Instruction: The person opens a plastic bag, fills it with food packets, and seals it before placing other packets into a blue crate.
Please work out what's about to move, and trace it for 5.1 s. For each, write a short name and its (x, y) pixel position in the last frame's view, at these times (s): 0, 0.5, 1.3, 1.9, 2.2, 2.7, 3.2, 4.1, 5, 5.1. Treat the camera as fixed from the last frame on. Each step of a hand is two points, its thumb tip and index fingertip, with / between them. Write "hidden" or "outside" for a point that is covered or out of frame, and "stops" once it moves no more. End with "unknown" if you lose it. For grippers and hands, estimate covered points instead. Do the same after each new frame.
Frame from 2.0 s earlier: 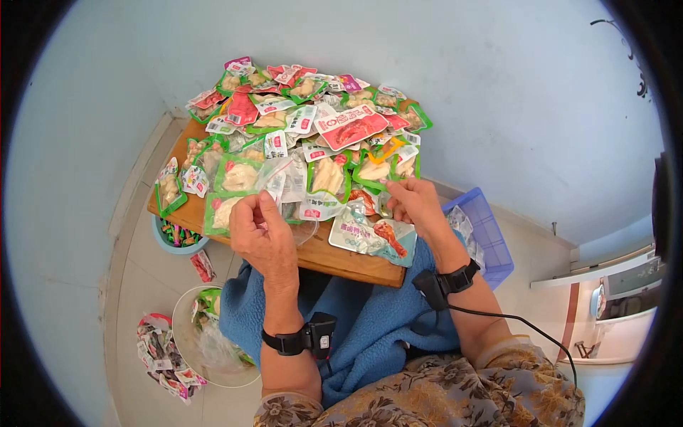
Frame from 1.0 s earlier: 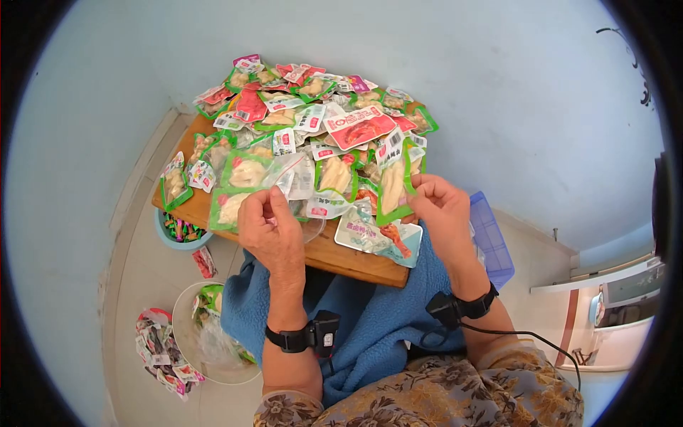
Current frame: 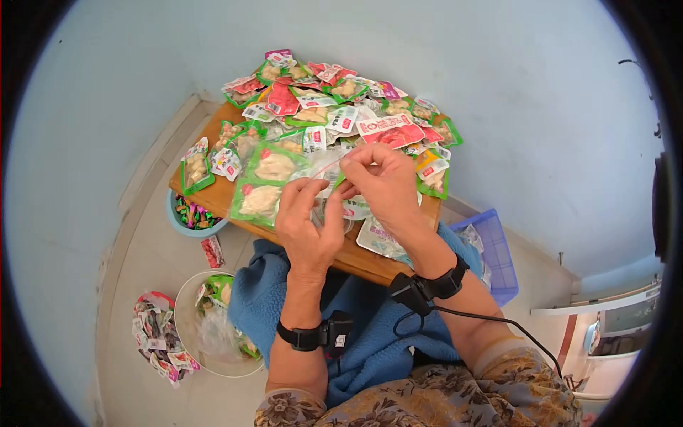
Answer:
clear zip bag with green food packets: (286, 184) (284, 184) (289, 180) (303, 185) (302, 186) (290, 184) (289, 187) (292, 182) (264, 197) (262, 198)
green and white food packet: (341, 179) (343, 187) (393, 183) (403, 186) (400, 192) (393, 194) (391, 195) (394, 196) (338, 204) (309, 195)
left hand: (326, 193)/(326, 187) (311, 185)/(311, 188) (296, 189)/(300, 177) (294, 197)/(303, 182) (296, 207)/(304, 189) (304, 218)/(301, 185) (297, 207)/(298, 193) (296, 199)/(300, 182) (328, 206)/(331, 186) (331, 209)/(333, 184)
right hand: (346, 159)/(346, 164) (371, 180)/(376, 166) (427, 168)/(418, 162) (430, 177)/(423, 169) (426, 185)/(423, 177) (421, 189)/(426, 174) (419, 191)/(422, 177) (421, 191)/(415, 184) (364, 216)/(356, 191) (353, 214)/(344, 190)

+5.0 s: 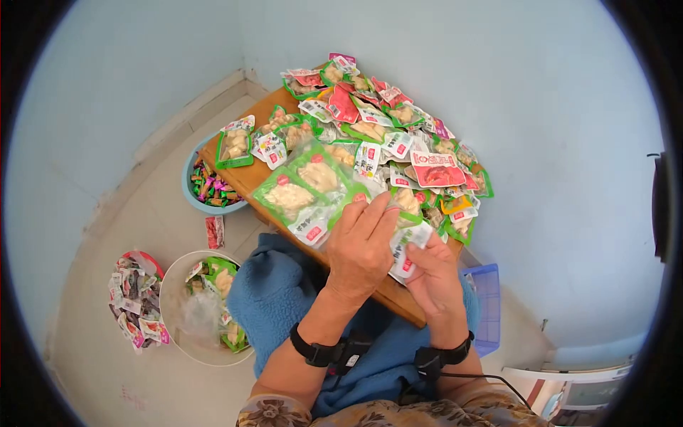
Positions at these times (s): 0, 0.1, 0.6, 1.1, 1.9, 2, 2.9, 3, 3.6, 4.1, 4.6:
clear zip bag with green food packets: (318, 199) (318, 199) (317, 195) (323, 196) (348, 209) (345, 207) (346, 210) (348, 210) (332, 257) (334, 418) outside
green and white food packet: (386, 226) (360, 209) (330, 183) (329, 183) hidden hidden hidden hidden hidden hidden hidden
left hand: (380, 226)/(392, 208) (384, 230)/(396, 207) (385, 229)/(396, 211) (383, 228)/(398, 217) (321, 265)/(333, 223) (326, 274)/(345, 230) (333, 259)/(357, 228) (333, 257)/(357, 227) (255, 251)/(274, 212) (252, 414)/(285, 392) (235, 424)/(252, 376)
right hand: (410, 244)/(407, 219) (400, 240)/(395, 214) (381, 208)/(365, 199) (355, 211)/(344, 208) (387, 209)/(384, 207) (402, 208)/(399, 207) (409, 219)/(401, 212) (410, 216)/(403, 211) (406, 170)/(409, 166) (411, 390)/(396, 386) (392, 425)/(383, 417)

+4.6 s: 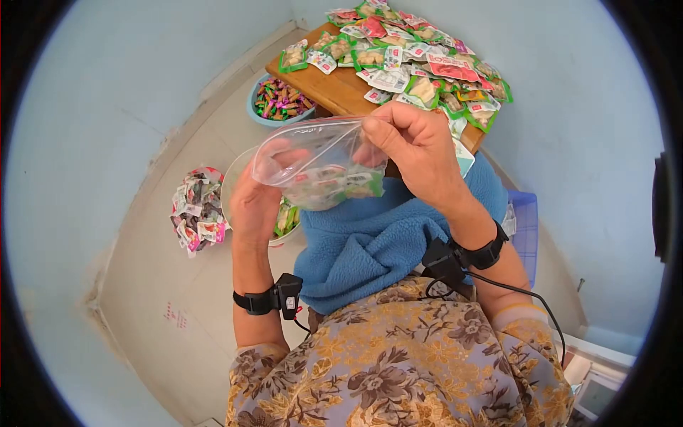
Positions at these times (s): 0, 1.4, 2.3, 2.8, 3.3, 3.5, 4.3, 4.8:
clear zip bag with green food packets: (322, 165) (332, 182) (325, 222) (326, 224) (334, 223) (340, 223) (338, 223) (371, 225)
left hand: (261, 160)/(286, 139) (301, 213)/(299, 199) (240, 223)/(246, 211) (225, 233)/(233, 217) (272, 245)/(264, 234) (272, 241)/(264, 234) (271, 236)/(260, 209) (360, 216)/(347, 203)
right hand: (365, 122)/(366, 138) (404, 126)/(394, 138) (382, 195)/(389, 193) (394, 196)/(399, 193) (399, 197)/(403, 194) (404, 192)/(409, 189) (405, 191)/(406, 196) (397, 200)/(402, 202)

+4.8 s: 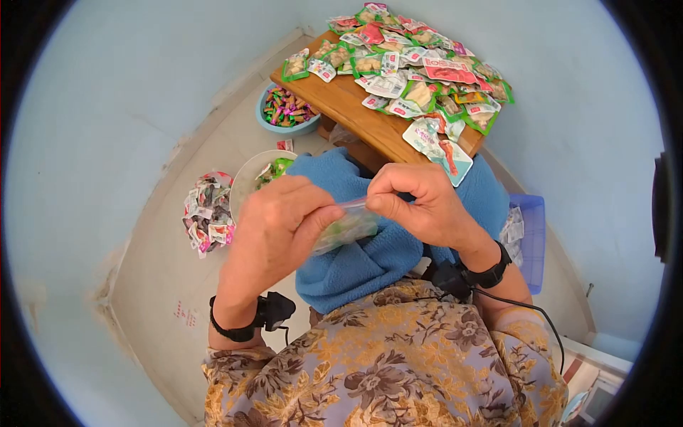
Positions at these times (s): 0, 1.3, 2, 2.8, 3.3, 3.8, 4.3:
clear zip bag with green food packets: (346, 225) (328, 229) (334, 232) (334, 245) (321, 246) (322, 247) (350, 243)
left hand: (336, 217)/(324, 205) (271, 242)/(260, 239) (319, 245)/(298, 228) (324, 251)/(306, 247) (281, 261)/(271, 251) (277, 270)/(268, 263) (341, 260)/(329, 245)
right hand: (369, 202)/(376, 204) (380, 197)/(388, 201) (366, 208)/(377, 211) (350, 238)/(359, 228) (365, 231)/(377, 222) (367, 236)/(384, 226) (366, 256)/(379, 237)

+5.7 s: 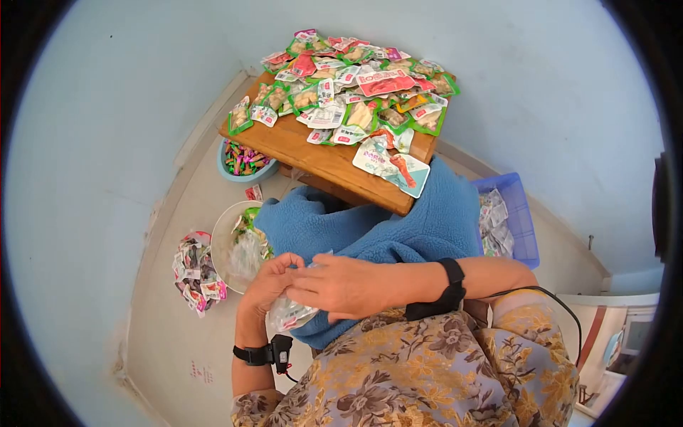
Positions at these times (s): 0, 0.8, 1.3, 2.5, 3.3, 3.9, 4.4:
clear zip bag with green food packets: (290, 312) (369, 235) (526, 198) (482, 232) (478, 228) hidden hidden
left hand: (304, 270)/(304, 267) (361, 250)/(353, 221) (475, 221)/(470, 203) (463, 229)/(470, 225) (466, 227)/(469, 225) (463, 228)/(467, 227) (461, 229)/(466, 227)
right hand: (325, 315)/(307, 295) (408, 218)/(408, 221) (539, 201)/(533, 198) (490, 221)/(494, 222) (483, 207)/(490, 204) (475, 204)/(472, 199) (478, 204)/(481, 192)

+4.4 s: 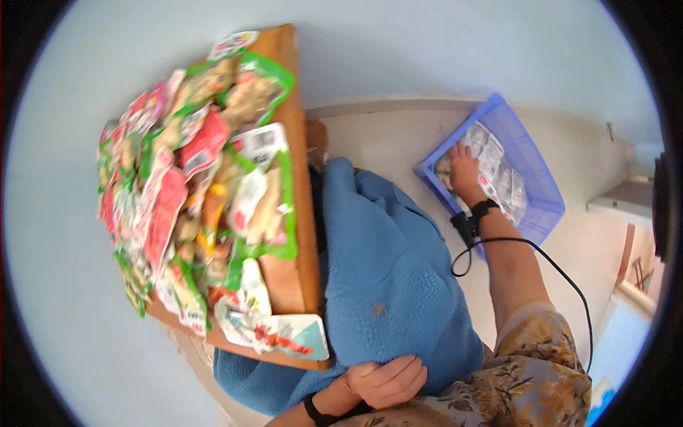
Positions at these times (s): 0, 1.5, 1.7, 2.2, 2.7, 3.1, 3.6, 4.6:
empty clear zip bag: hidden (242, 378) (241, 378) (236, 373) outside outside outside outside
left hand: (412, 377)/(420, 372) (246, 389)/(243, 387) (254, 379)/(249, 378) (245, 375)/(245, 374) outside outside outside (234, 425)/(236, 417)
right hand: (455, 169)/(452, 149) (351, 370)/(367, 370) (343, 370)/(358, 375) (346, 361)/(362, 365) outside/(273, 426) outside outside (261, 426)/(272, 423)

